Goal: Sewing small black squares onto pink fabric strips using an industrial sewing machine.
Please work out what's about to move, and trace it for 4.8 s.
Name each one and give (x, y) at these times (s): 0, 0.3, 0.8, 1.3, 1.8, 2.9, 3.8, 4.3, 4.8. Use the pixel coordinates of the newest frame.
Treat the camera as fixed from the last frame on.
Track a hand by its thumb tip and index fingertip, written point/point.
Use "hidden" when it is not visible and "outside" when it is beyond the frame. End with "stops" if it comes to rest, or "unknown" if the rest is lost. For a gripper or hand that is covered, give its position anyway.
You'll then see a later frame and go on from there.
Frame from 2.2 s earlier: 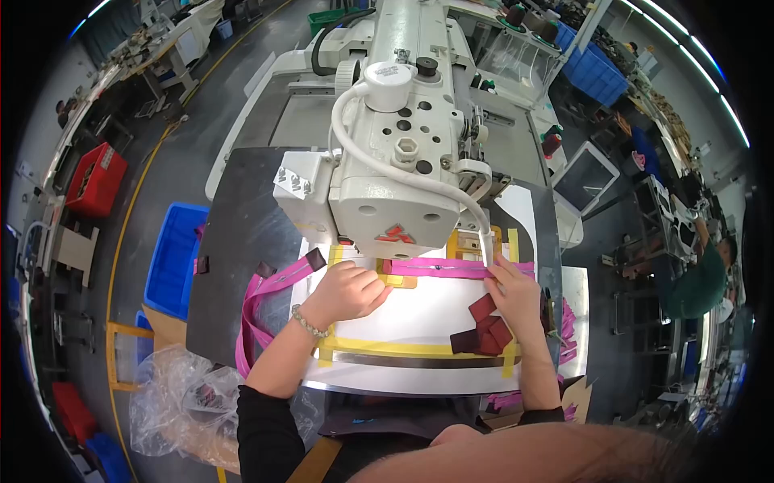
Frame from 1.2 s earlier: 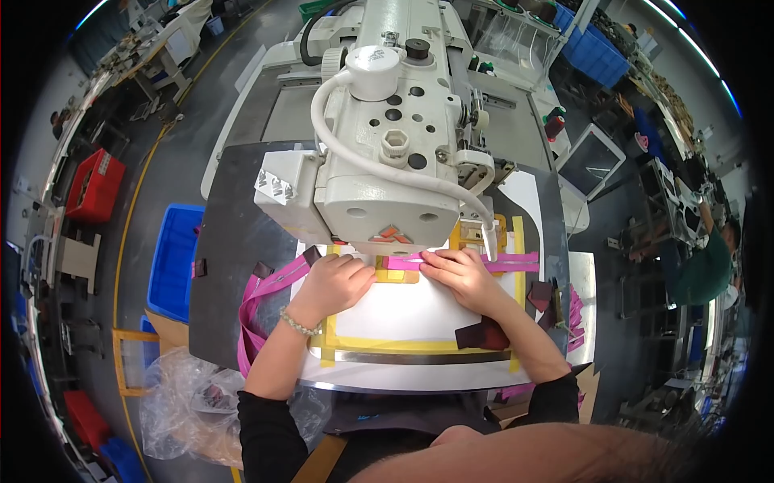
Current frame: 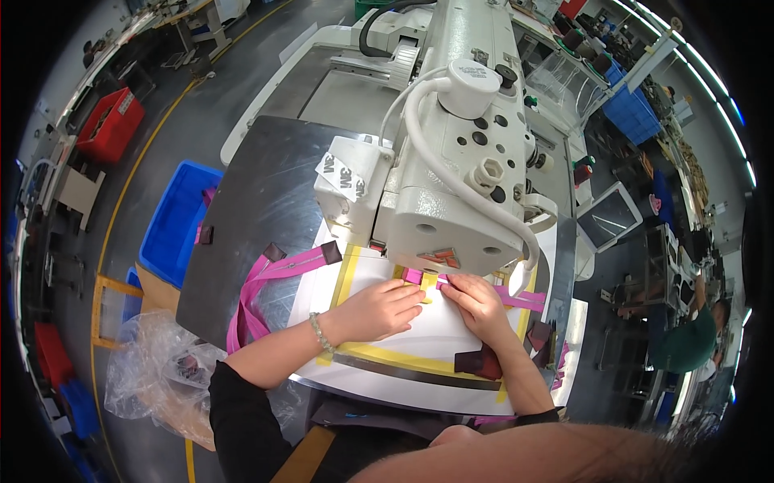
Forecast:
pink zipper strip: (481, 291) (482, 290) (484, 291) (485, 293) (484, 292) (482, 293) (536, 299) (536, 296) (496, 291)
right hand: (454, 298)/(447, 288) (455, 299)/(451, 287) (456, 300)/(451, 289) (457, 299)/(449, 288) (459, 297)/(449, 287) (456, 300)/(452, 291) (440, 286)/(421, 269) (431, 296)/(410, 278) (425, 295)/(412, 281)

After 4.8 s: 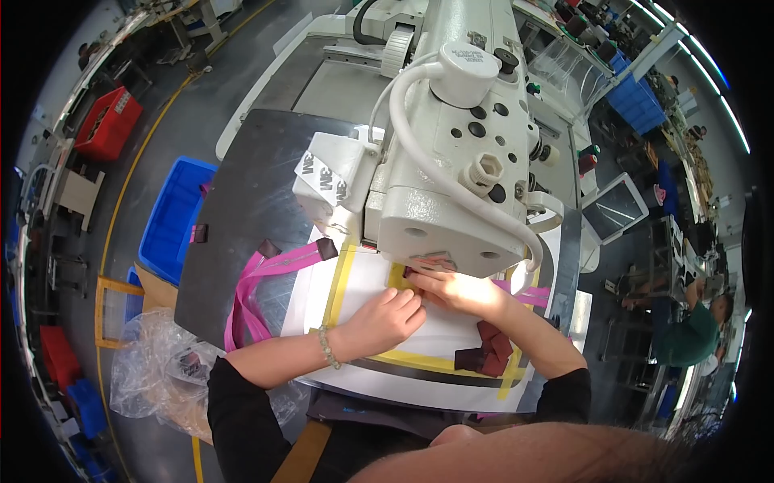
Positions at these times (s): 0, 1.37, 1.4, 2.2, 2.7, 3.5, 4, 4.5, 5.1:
right hand: (425, 291)/(411, 278) (464, 303)/(454, 291) (464, 303)/(455, 292) (458, 310)/(452, 288) (453, 312)/(456, 283) (458, 307)/(451, 290) (464, 309)/(460, 286) (462, 314)/(458, 293) (457, 308)/(448, 291)

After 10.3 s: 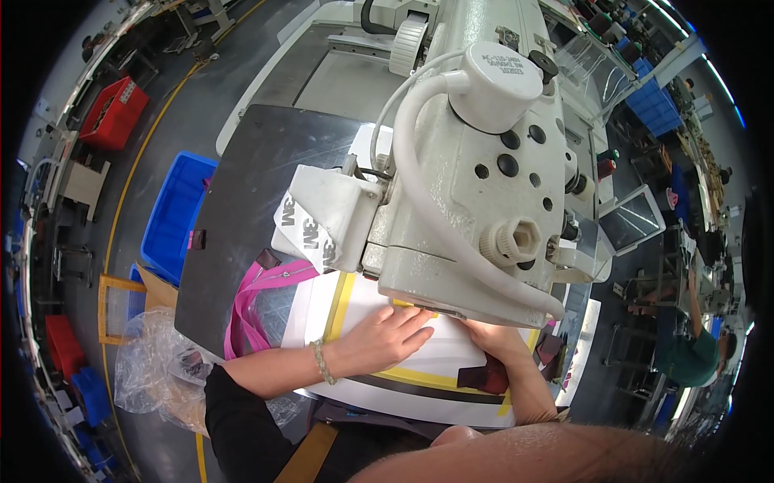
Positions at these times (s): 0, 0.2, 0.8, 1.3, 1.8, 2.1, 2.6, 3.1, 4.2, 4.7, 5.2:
pink zipper strip: hidden hidden hidden (551, 318) (500, 303) (500, 303) (499, 303) stops
left hand: (412, 343)/(426, 327) (412, 341)/(426, 325) (413, 341)/(432, 325) (415, 341)/(434, 319) (418, 338)/(434, 316) (396, 312)/(402, 299) (394, 302)/(412, 283) (395, 300)/(414, 283) (394, 299)/(421, 288) (399, 301)/(411, 284) (401, 296)/(408, 283)
right hand: (458, 320)/(449, 302) (459, 319)/(451, 301) (465, 321)/(455, 305) (463, 313)/(451, 302) (450, 317)/(442, 302) (444, 315)/(442, 303) (440, 312)/(440, 303) (439, 310)/(440, 304) (423, 312)/(427, 300) (421, 308)/(427, 292) (418, 301)/(425, 280)

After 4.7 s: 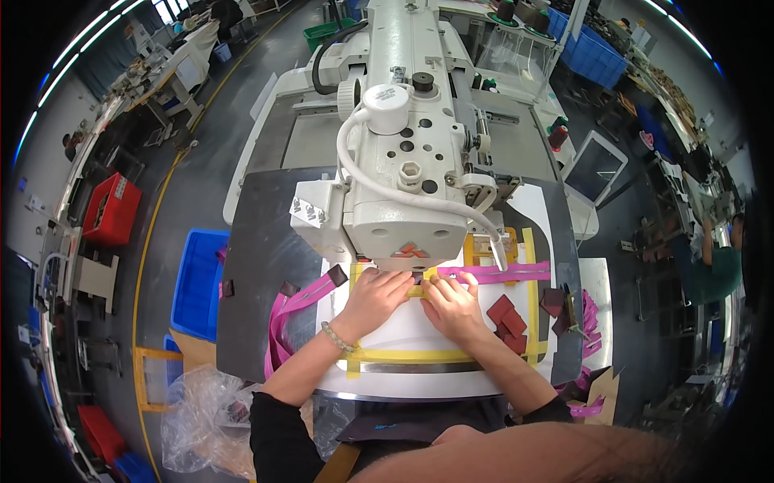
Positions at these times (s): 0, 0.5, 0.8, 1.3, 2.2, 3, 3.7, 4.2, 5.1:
pink zipper strip: (486, 274) (485, 273) (483, 274) (485, 274) (484, 273) (484, 271) (485, 272) (482, 270) (492, 257)
left hand: (406, 299)/(411, 282) (406, 294)/(408, 281) (404, 297)/(404, 275) (404, 298)/(408, 276) (410, 293)/(410, 272) (410, 292)/(412, 271) (410, 293)/(412, 273) (395, 292)/(398, 270) (398, 281)/(391, 262)
right hand: (426, 301)/(426, 283) (422, 295)/(421, 274) (424, 293)/(422, 275) (423, 294)/(421, 275) (422, 295)/(422, 276) (424, 294)/(423, 278) (423, 297)/(422, 278) (427, 302)/(423, 285) (436, 287)/(428, 276)

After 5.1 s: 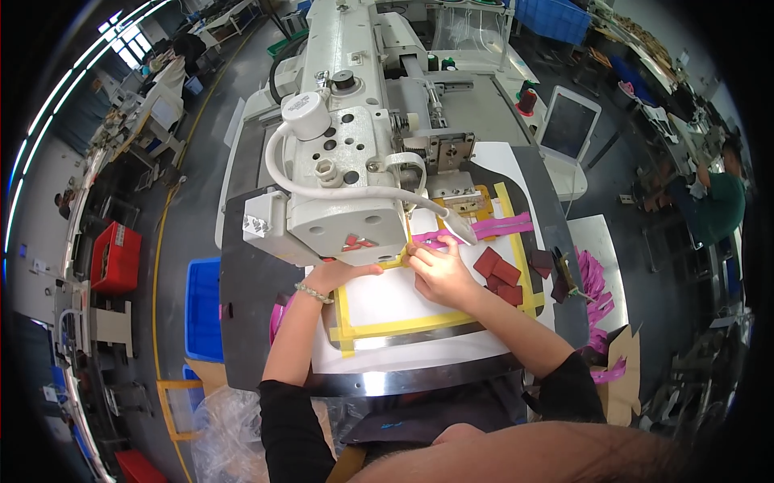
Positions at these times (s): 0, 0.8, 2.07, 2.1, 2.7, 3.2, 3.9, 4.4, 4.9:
pink zipper strip: (472, 232) (469, 247) (474, 258) (474, 261) (474, 253) (486, 268) (492, 270) (373, 326) (381, 340)
small black fabric square: hidden (396, 260) (399, 262) (398, 262) (398, 264) (414, 290) (409, 266) (380, 285) (386, 288)
left hand: (382, 272)/(374, 255) (391, 293)/(365, 242) (400, 289)/(377, 269) (400, 289)/(377, 268) (398, 288)/(381, 261) (397, 286)/(386, 271) (404, 280)/(397, 254) (379, 296)/(387, 273) (392, 303)/(388, 266)
right hand: (421, 271)/(410, 263) (419, 287)/(415, 274) (423, 266)/(420, 245) (421, 267)/(419, 244) (419, 261)/(405, 255) (431, 291)/(427, 288) (432, 269)/(426, 262) (384, 356)/(366, 337) (401, 264)/(407, 285)

